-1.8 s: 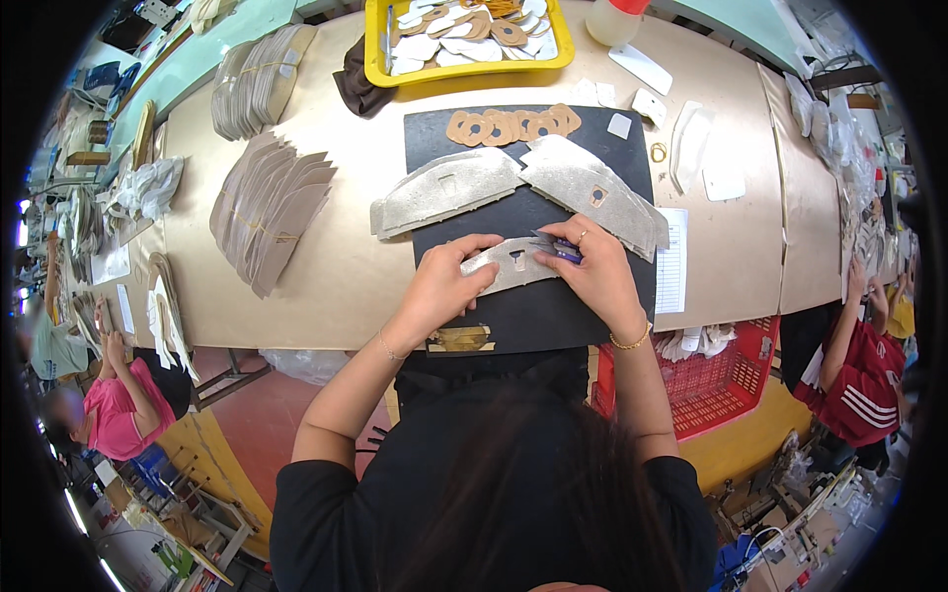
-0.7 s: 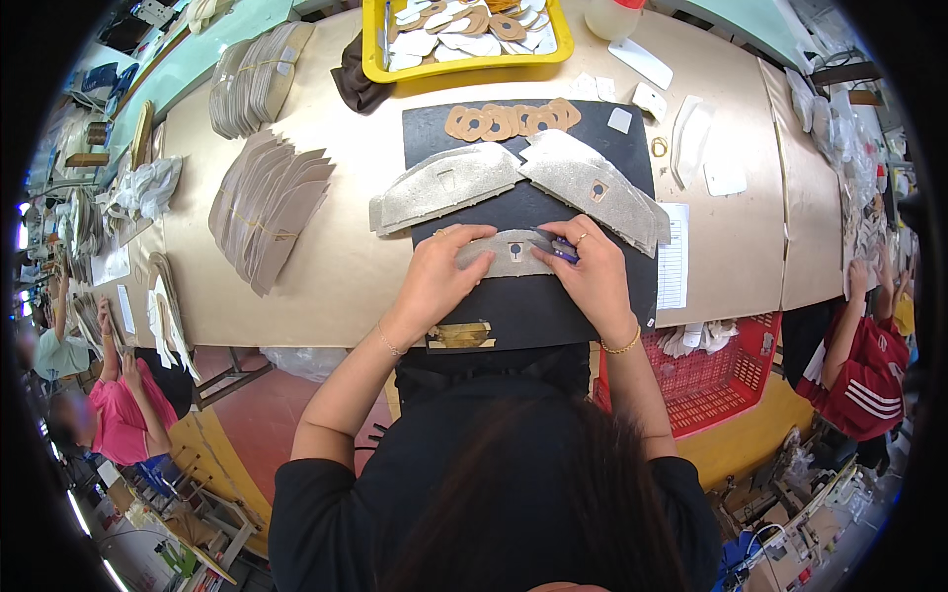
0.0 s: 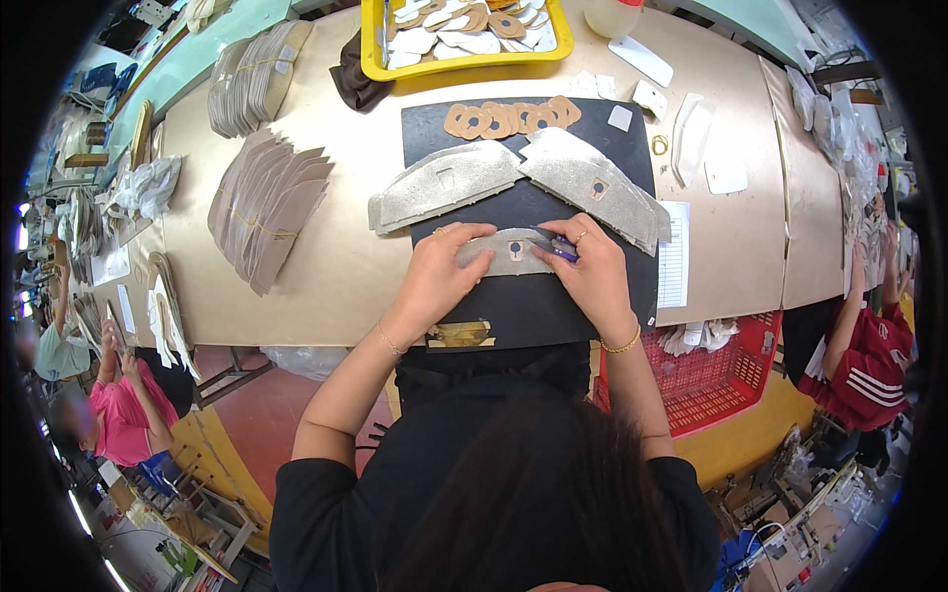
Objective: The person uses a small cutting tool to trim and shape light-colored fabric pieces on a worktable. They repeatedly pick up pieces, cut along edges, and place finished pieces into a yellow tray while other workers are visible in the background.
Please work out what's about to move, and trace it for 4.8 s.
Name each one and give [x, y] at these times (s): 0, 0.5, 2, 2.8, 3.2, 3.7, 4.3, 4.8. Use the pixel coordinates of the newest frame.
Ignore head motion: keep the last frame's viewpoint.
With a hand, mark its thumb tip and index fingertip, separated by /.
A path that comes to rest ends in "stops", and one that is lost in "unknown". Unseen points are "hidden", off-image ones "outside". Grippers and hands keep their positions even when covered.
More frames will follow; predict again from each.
purple thread snips: [561, 247] [561, 246] [520, 238] [592, 235] hidden hidden hidden [497, 295]
curved silver fabric piece: [515, 253] [515, 252] [482, 240] [588, 182] stops
tan patch with keyhole: [515, 250] [514, 249] hidden hidden hidden hidden hidden [582, 179]
left hand: [491, 253]/[492, 230] [490, 253]/[492, 229] [450, 253]/[474, 234] [421, 162]/[407, 136] [403, 158]/[397, 143] [411, 164]/[400, 147] [428, 169]/[412, 145] [391, 120]/[378, 119]
right hand: [539, 251]/[547, 228] [539, 250]/[548, 229] [532, 244]/[525, 228] [603, 261]/[600, 225] [636, 485]/[697, 470] [612, 455]/[730, 434] [668, 467]/[789, 430] [514, 298]/[483, 280]

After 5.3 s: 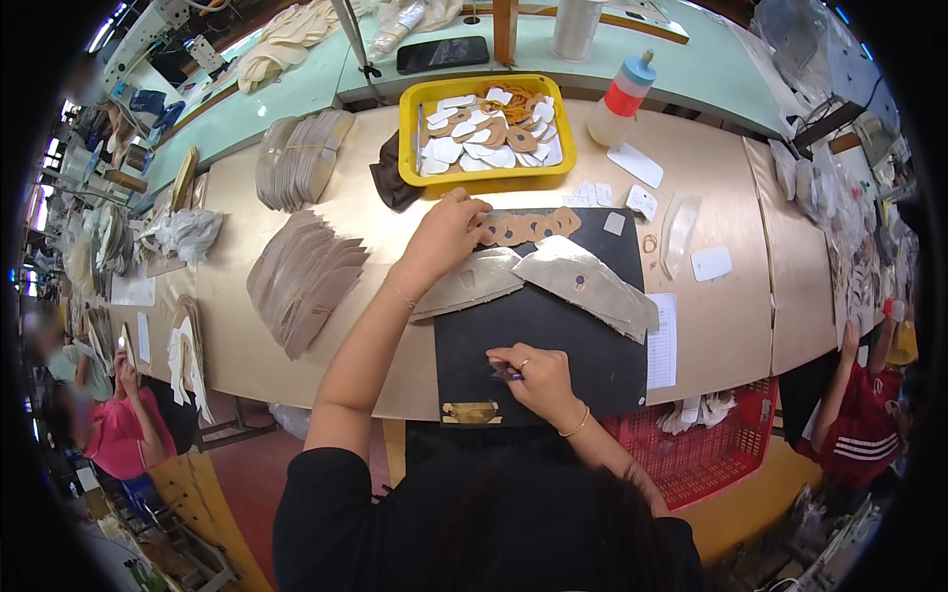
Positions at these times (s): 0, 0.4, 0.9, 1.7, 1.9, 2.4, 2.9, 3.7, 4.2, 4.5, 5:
purple thread snips: [505, 371] [668, 515] [656, 540] [663, 554] [675, 537] [575, 407] [534, 355] [549, 364] [564, 374] [562, 374] [554, 369]
curved silver fabric piece: [472, 278] [472, 278] [472, 278] [472, 277] [473, 276] [474, 274] [436, 285] [518, 365] [505, 365] stops
tan patch with keyhole: hidden [486, 230] [535, 350] [531, 350] [531, 350] [531, 350] [523, 352] stops
left hand: [485, 231]/[485, 212] [488, 226]/[482, 217] [535, 342]/[532, 332] [470, 295]/[452, 266] [469, 296]/[452, 267] [463, 294]/[453, 289] [442, 304]/[435, 269] [508, 357]/[517, 337] [497, 371]/[508, 358] [505, 376]/[508, 354] [507, 367]/[518, 350]
right hand: [503, 361]/[497, 354] [670, 556]/[667, 491] [651, 581]/[678, 504] outside/[665, 549] [682, 565]/[608, 521] [570, 389]/[552, 361] [524, 362]/[530, 335] [531, 390]/[523, 376] [541, 388]/[552, 354] [532, 389]/[544, 355] [535, 380]/[547, 359]

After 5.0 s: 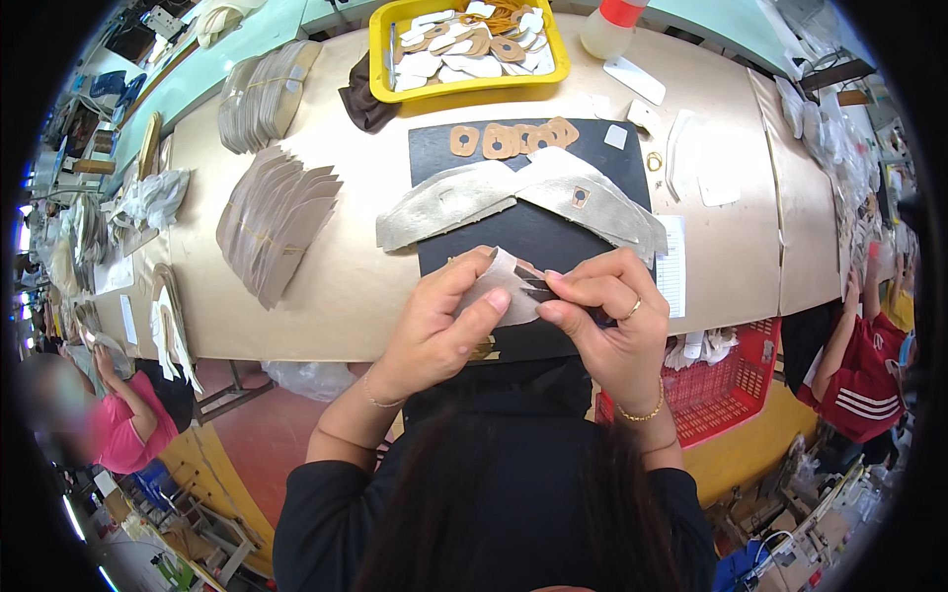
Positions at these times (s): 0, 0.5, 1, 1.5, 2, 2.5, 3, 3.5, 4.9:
purple thread snips: [560, 295] [560, 294] [552, 288] [597, 268] [617, 284] [635, 296] [623, 304] [554, 290] [581, 288]
curved silver fabric piece: [504, 287] [508, 290] [514, 290] [522, 294] [527, 305] [542, 285] [533, 258] [532, 255] [520, 312]
left hand: [504, 294]/[515, 273] [509, 302]/[510, 279] [514, 308]/[512, 284] [506, 295]/[512, 288] [506, 314]/[502, 266] [496, 290]/[506, 270] [514, 281]/[507, 257] [516, 295]/[509, 282] [489, 283]/[501, 281]
right hand: [537, 308]/[551, 282] [538, 311]/[552, 283] [542, 306]/[554, 280] [587, 288]/[593, 250] [580, 293]/[568, 275] [586, 297]/[583, 275] [570, 311]/[603, 263] [532, 304]/[551, 268] [566, 306]/[571, 269]

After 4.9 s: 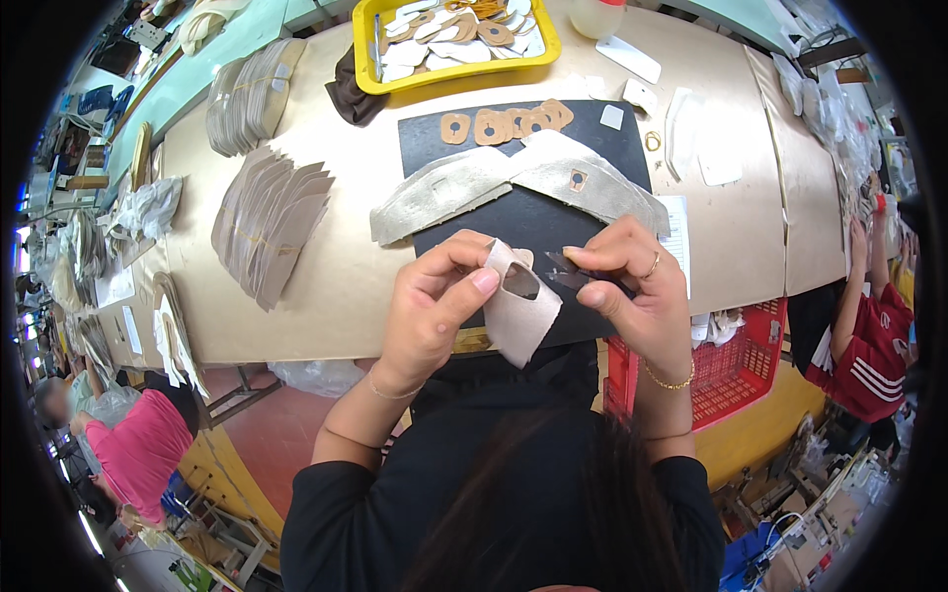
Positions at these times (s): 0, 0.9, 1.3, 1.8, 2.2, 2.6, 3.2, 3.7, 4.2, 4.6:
purple thread snips: [581, 275] [563, 287] [561, 281] [559, 282] [558, 282] [559, 286] [594, 276] [581, 263] stops
curved silver fabric piece: [518, 302] [524, 302] [523, 299] [524, 301] [526, 304] [526, 305] [523, 286] [519, 269] stops
left hand: [485, 274]/[498, 271] [496, 287]/[506, 277] [499, 288]/[509, 276] [502, 289]/[512, 281] [505, 291]/[515, 280] [504, 291]/[516, 280] [499, 288]/[496, 265] [493, 271]/[487, 248] stops
right hand: [567, 295]/[570, 255] [554, 304]/[562, 272] [554, 300]/[562, 269] [553, 302]/[562, 270] [552, 303]/[560, 271] [556, 304]/[565, 271] [556, 285]/[562, 266] [550, 266]/[566, 251] stops

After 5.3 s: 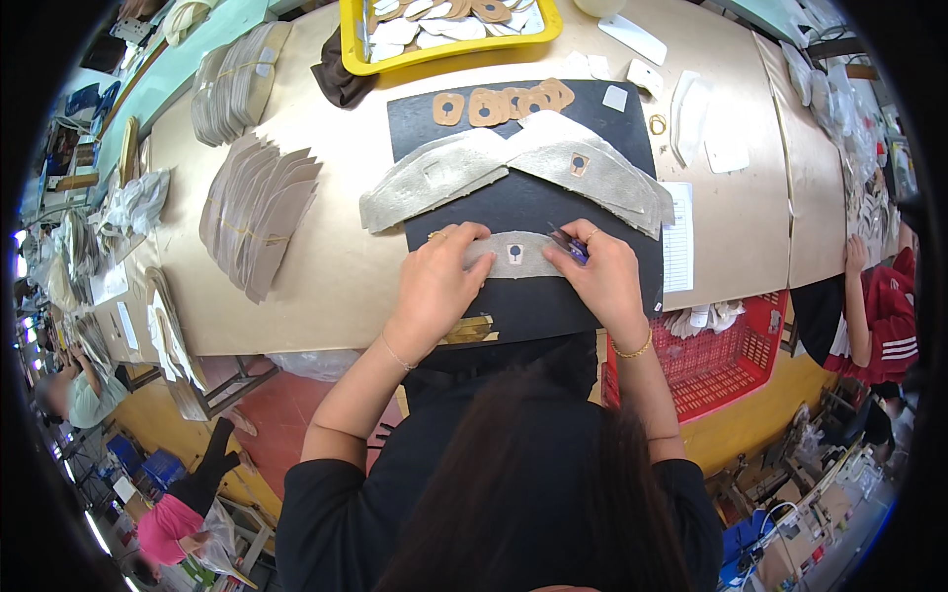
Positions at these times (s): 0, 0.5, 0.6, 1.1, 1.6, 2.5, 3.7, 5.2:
purple thread snips: [572, 247] [570, 245] [569, 245] [619, 252] [627, 221] [562, 244] [556, 264] [570, 244]
curved silver fabric piece: [515, 256] [521, 256] [520, 256] [534, 243] [589, 163] stops
curved silver fabric piece: [432, 169] [432, 169] [432, 169] [432, 169] [447, 160] [489, 212] [504, 241] [517, 253]
tan patch with keyhole: [514, 253] [517, 253] [517, 251] [532, 244] [589, 162] stops
left hand: [488, 261]/[479, 236] [484, 283]/[507, 272] [484, 285]/[508, 273] [465, 245]/[481, 218] [445, 185]/[438, 165] [494, 256]/[491, 192] [507, 282]/[514, 217] [511, 288]/[513, 215]
right hand: [548, 249]/[564, 236] [548, 250]/[563, 237] [549, 250]/[563, 237] [591, 240]/[590, 228] [604, 204]/[608, 193] [531, 261]/[549, 218] [531, 277]/[545, 249] [554, 265]/[564, 234]

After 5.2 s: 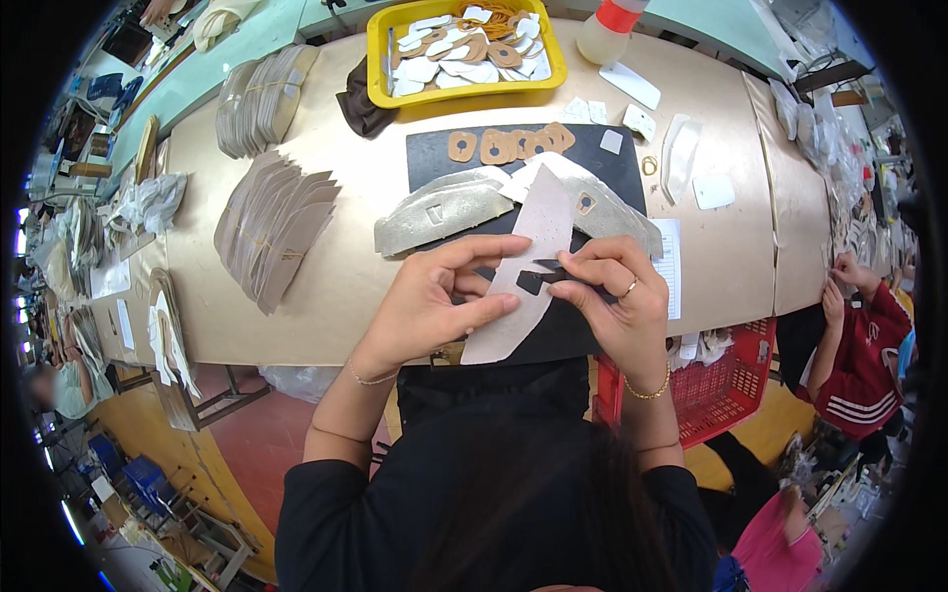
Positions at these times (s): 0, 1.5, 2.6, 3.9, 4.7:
purple thread snips: [567, 271] [551, 279] [479, 150] [612, 287] [566, 326]
curved silver fabric piece: [523, 275] [526, 289] [423, 238] [501, 314] [506, 335]
tan patch with keyhole: hidden hidden [494, 142] [509, 285] [509, 285]
left hand: [515, 308]/[518, 244] [514, 316]/[523, 255] [417, 245]/[431, 219] [496, 311]/[505, 295] [494, 335]/[488, 326]
right hand: [553, 290]/[563, 262] [554, 294]/[563, 279] [486, 159]/[489, 144] [563, 284]/[580, 270] [536, 331]/[545, 319]

